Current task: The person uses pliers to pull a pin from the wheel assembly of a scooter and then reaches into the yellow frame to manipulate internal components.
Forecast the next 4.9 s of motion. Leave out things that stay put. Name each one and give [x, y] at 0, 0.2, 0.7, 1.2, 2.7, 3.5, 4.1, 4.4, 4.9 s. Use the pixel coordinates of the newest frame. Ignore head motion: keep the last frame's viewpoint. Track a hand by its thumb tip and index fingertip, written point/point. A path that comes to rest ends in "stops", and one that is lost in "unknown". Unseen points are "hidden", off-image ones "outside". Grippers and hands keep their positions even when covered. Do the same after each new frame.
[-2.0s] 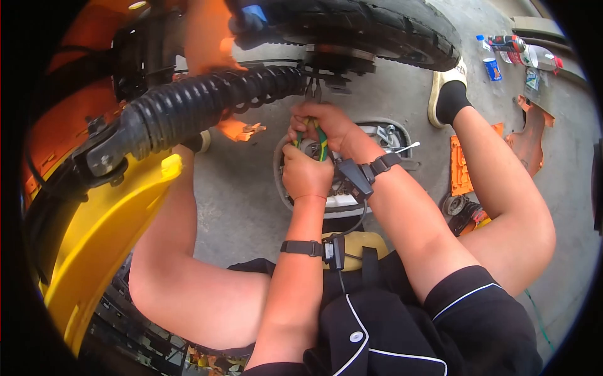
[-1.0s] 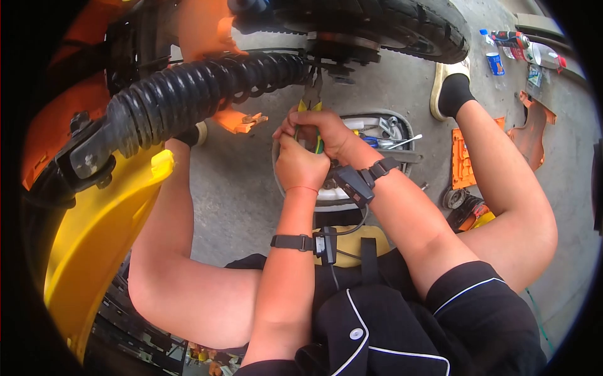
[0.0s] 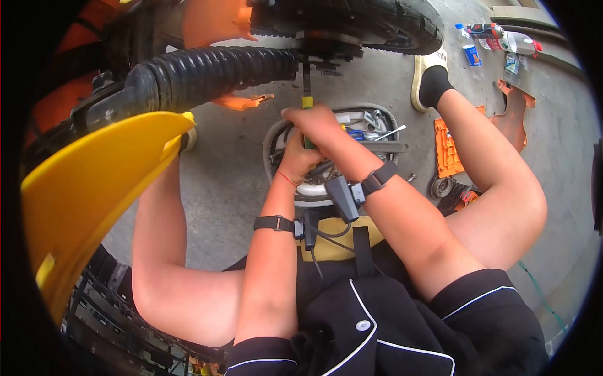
left hand: [330, 150]/[324, 126] [316, 153]/[324, 134] [300, 156]/[313, 133] [321, 158]/[297, 137] [317, 140]/[279, 131] [316, 141]/[285, 135] [315, 141]/[284, 134] [314, 141]/[280, 130] [327, 141]/[298, 117]
right hand: [292, 110]/[301, 118] [286, 114]/[289, 116] [291, 111]/[303, 112] [293, 113]/[302, 106] [303, 122]/[287, 112] [297, 121]/[291, 121] [294, 109]/[297, 116] [288, 109]/[291, 116] [287, 107]/[287, 117]

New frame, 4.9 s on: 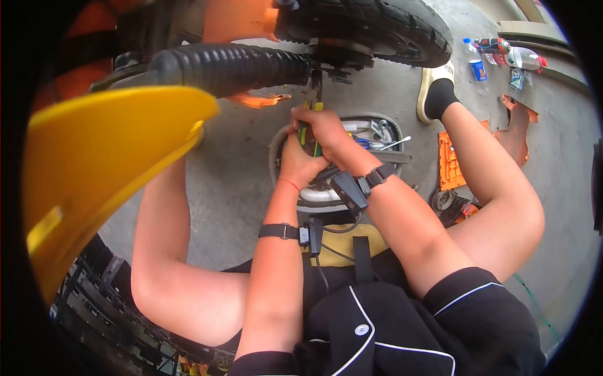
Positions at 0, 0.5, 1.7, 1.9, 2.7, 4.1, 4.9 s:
pliers with green and yellow handles: [314, 109] [315, 110] [317, 142] [318, 139] [335, 141] [334, 139] [336, 145]
left hand: [333, 147]/[306, 122] [316, 166]/[329, 143] [318, 181]/[304, 171] [318, 181]/[307, 170] [338, 176]/[323, 157] [326, 175]/[302, 142] [319, 194]/[300, 162]
right hand: [296, 111]/[296, 121] [304, 116]/[326, 119] [318, 145]/[312, 145] [317, 143]/[311, 143] [322, 142]/[317, 145] [326, 154]/[324, 144] [330, 156]/[328, 141]

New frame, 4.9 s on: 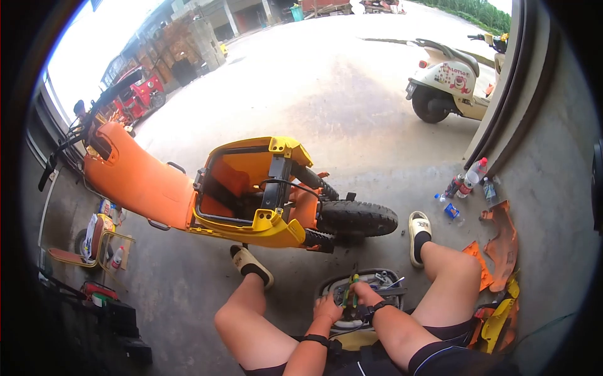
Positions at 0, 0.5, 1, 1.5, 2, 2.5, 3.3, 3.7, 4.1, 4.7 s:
pliers with green and yellow handles: [352, 285] [353, 283] [353, 284] [342, 273] [341, 269] [338, 267] stops
left hand: [341, 308]/[331, 292] [341, 305]/[333, 298] [341, 305]/[337, 305] [340, 301]/[332, 291] [340, 295]/[331, 288] [338, 292]/[327, 287] [332, 284]/[324, 279] [338, 290]/[324, 279] [340, 287]/[328, 282] [344, 287]/[324, 283]
right hand: [349, 290]/[348, 284] [348, 289]/[347, 284] [349, 289]/[348, 285] [342, 284]/[340, 272] [343, 280]/[338, 269] [342, 281]/[334, 265] [336, 269]/[328, 265] [330, 265]/[328, 268] [333, 266]/[329, 268] [329, 261]/[327, 268]

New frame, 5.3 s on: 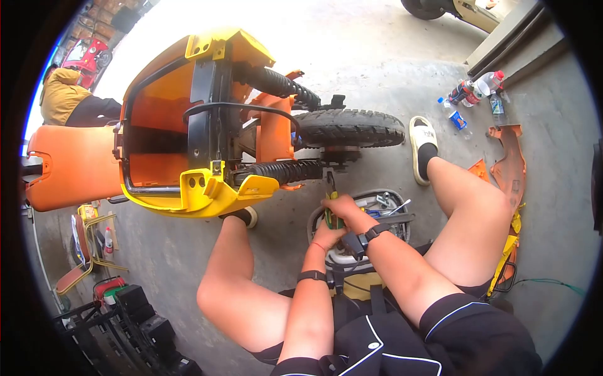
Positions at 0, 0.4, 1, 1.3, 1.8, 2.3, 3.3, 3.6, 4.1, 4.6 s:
left hand: [351, 228]/[343, 215] [333, 228]/[320, 223] [342, 218]/[316, 207] [339, 217]/[314, 206] [337, 220]/[311, 209] [341, 215]/[323, 220] [346, 227]/[349, 218] [325, 229]/[339, 223] [348, 227]/[334, 220] [341, 219]/[320, 220]
right hand: [323, 201]/[326, 206] [316, 203]/[321, 203] [327, 204]/[317, 196] [330, 205]/[317, 197] [330, 205]/[316, 199] [327, 202]/[319, 197] [325, 193]/[333, 195] [322, 196]/[336, 195] [330, 208]/[330, 207] [329, 203]/[318, 198]

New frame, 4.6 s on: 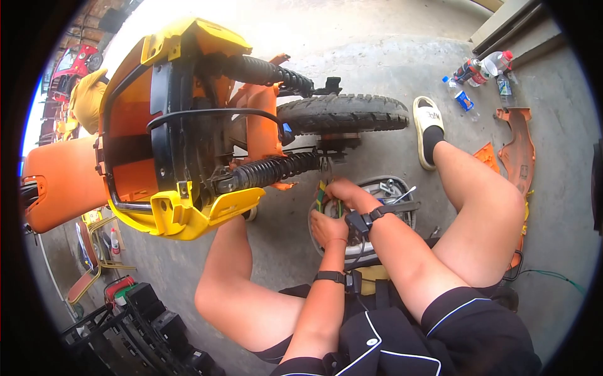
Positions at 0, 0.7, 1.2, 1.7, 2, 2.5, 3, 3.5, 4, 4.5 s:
left hand: [342, 211]/[321, 213] [342, 209]/[320, 211] [347, 210]/[329, 197] [337, 228]/[346, 215] [347, 216]/[331, 212] [346, 206]/[322, 211] [345, 209]/[321, 208] stops
right hand: [329, 195]/[317, 189] [321, 188]/[314, 193] [316, 188]/[314, 197] [329, 198]/[341, 193] [327, 199]/[325, 198] [328, 194]/[319, 188] [329, 195]/[319, 189] [329, 194]/[318, 190] [327, 192]/[318, 190] [318, 186]/[320, 192]

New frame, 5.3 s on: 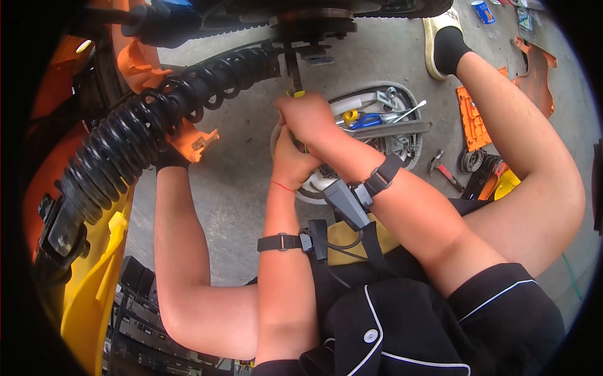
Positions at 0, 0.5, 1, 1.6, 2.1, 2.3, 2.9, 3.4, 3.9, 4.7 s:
left hand: [335, 146]/[312, 113] [326, 163]/[325, 126] [319, 137]/[274, 128] [324, 132]/[281, 129] [323, 135]/[282, 134] [323, 132]/[280, 130] [334, 134]/[286, 123] [328, 131]/[287, 126] [321, 134]/[282, 129] [322, 141]/[279, 136]
right hand: [280, 103]/[282, 117] [290, 111]/[297, 109] [292, 119]/[280, 112] [290, 113]/[281, 107] [284, 105]/[278, 111] [276, 107]/[281, 117] [276, 107]/[283, 120] [278, 112]/[274, 115] [277, 114]/[279, 111] [278, 112]/[278, 112]

